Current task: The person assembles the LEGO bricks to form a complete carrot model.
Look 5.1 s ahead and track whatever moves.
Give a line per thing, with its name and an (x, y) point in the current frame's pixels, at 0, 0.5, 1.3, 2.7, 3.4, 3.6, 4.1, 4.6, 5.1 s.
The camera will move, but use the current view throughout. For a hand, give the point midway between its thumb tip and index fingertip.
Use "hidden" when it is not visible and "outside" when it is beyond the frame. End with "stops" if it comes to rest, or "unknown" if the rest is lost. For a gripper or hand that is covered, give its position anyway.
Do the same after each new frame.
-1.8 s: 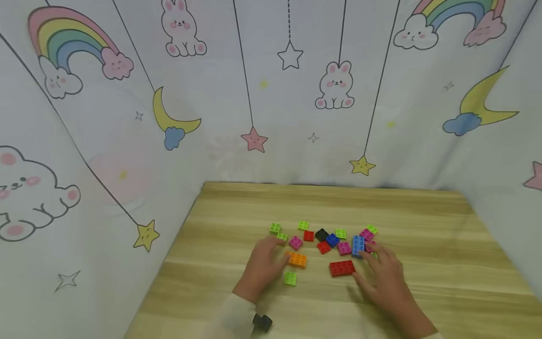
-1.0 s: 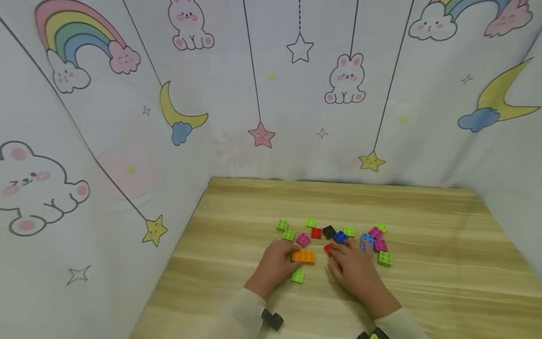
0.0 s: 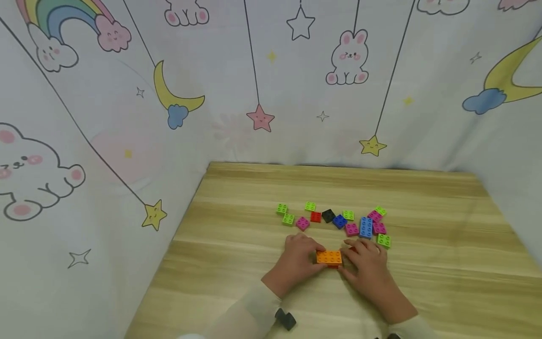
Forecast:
long light blue brick: (366, 227) (366, 227) (366, 227) (366, 227) (366, 227) (366, 227) (366, 227) (369, 233) (371, 238)
long red brick: (353, 250) hidden hidden hidden hidden hidden (359, 252) (359, 252) (366, 258)
right hand: (333, 257) (329, 258) (328, 258) (327, 258) (328, 259) (327, 259) (351, 228) (362, 228) (364, 234)

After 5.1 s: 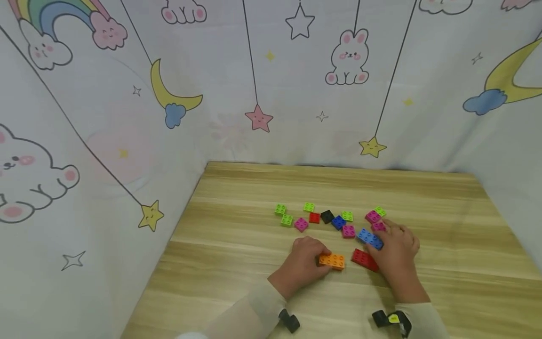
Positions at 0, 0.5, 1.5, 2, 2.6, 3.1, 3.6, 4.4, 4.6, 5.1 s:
long orange brick: (332, 261) (331, 261) (329, 260) (328, 260) (329, 261) (332, 273) (333, 274) (331, 271) (331, 273) (333, 276)
long light blue brick: (370, 239) (347, 256) (346, 260) (346, 261) (346, 261) (350, 274) (350, 274) (349, 272) stops
long red brick: (365, 260) (362, 259) (362, 259) (362, 259) (362, 259) (362, 259) (357, 256) (327, 248) (321, 260) (324, 265)
left hand: (326, 259) (327, 259) (326, 259) (326, 259) (327, 261) (343, 250) (355, 258) (324, 249) (319, 259) (322, 266)
right hand: (363, 236) (339, 256) (336, 257) (332, 259) (334, 261) (339, 272) (339, 272) (338, 271) stops

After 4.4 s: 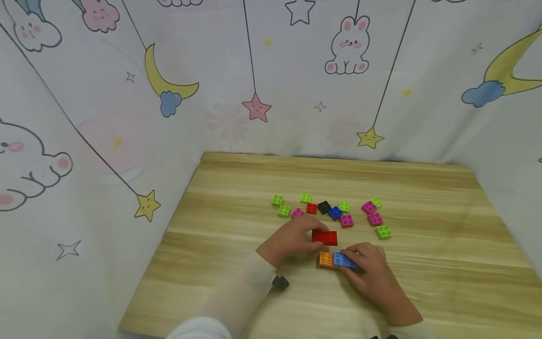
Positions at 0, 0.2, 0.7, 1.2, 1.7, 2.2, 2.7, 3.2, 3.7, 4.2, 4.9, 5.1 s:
long light blue brick: (345, 261) (345, 259) (344, 258) (344, 258) (344, 258) (344, 256) (341, 253) (341, 251) (335, 244) stops
long red brick: (324, 237) (319, 249) (321, 254) (322, 255) (323, 256) (320, 254) (317, 251) (317, 249) stops
magenta square brick: (346, 220) (346, 220) (346, 220) (346, 220) (346, 220) (346, 220) (346, 221) (348, 225) (348, 243) (346, 243) stops
left hand: (321, 239) (316, 248) (318, 256) (320, 258) (320, 258) (319, 257) (318, 254) (316, 253) (315, 247) stops
right hand: (334, 260) (334, 258) (332, 257) (331, 257) (331, 256) (334, 251) (341, 219) (339, 223) (343, 241) (339, 241) stops

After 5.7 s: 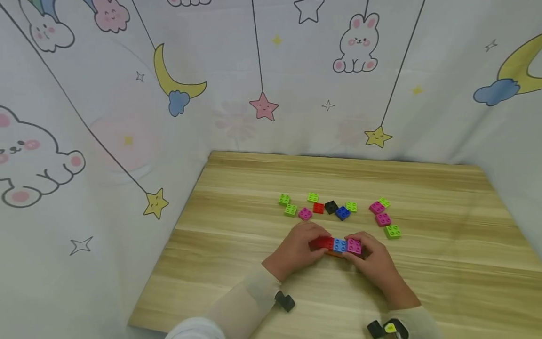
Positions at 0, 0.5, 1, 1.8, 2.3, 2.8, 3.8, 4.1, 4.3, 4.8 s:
magenta square brick: (305, 214) (306, 214) (309, 220) (314, 236) stops
lime green square brick: (290, 210) (290, 210) (290, 210) (290, 210) (290, 210) (290, 210) (290, 210) (291, 210) (292, 210) (328, 235)
left hand: (322, 240) (303, 212) (306, 220) (312, 234) (313, 231) (312, 234) (293, 210) (292, 208) (292, 208) (323, 235)

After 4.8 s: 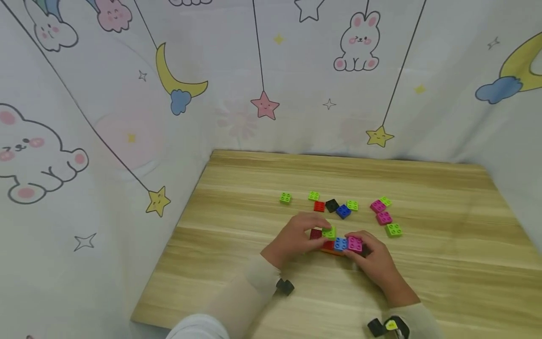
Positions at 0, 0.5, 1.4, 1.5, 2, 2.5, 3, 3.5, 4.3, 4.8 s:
lime green square brick: (394, 230) (394, 230) (394, 230) (394, 230) (394, 230) (394, 229) (392, 226) (344, 237) (344, 240) (343, 241)
right hand: (338, 240) (338, 241) (338, 240) (338, 241) (338, 239) (385, 222) (385, 224) (339, 239) stops

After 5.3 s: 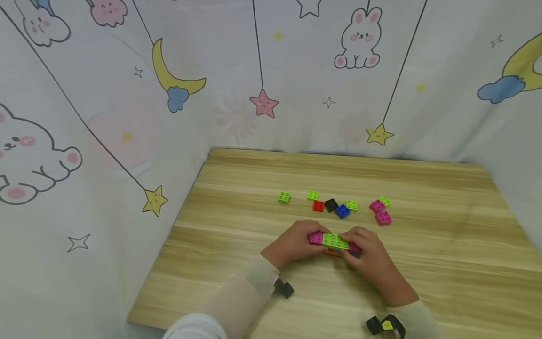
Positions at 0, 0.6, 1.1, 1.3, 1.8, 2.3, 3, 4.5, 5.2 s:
magenta square brick: (383, 218) (383, 218) (386, 217) (386, 216) (360, 233) (352, 237) stops
left hand: (323, 241) (323, 241) (323, 241) (323, 241) (323, 239) (323, 239) (323, 239) (323, 239) (282, 197)
right hand: (334, 243) (356, 226) (377, 214) (379, 212) (354, 232) (344, 238) (341, 240) (342, 232) (338, 237)

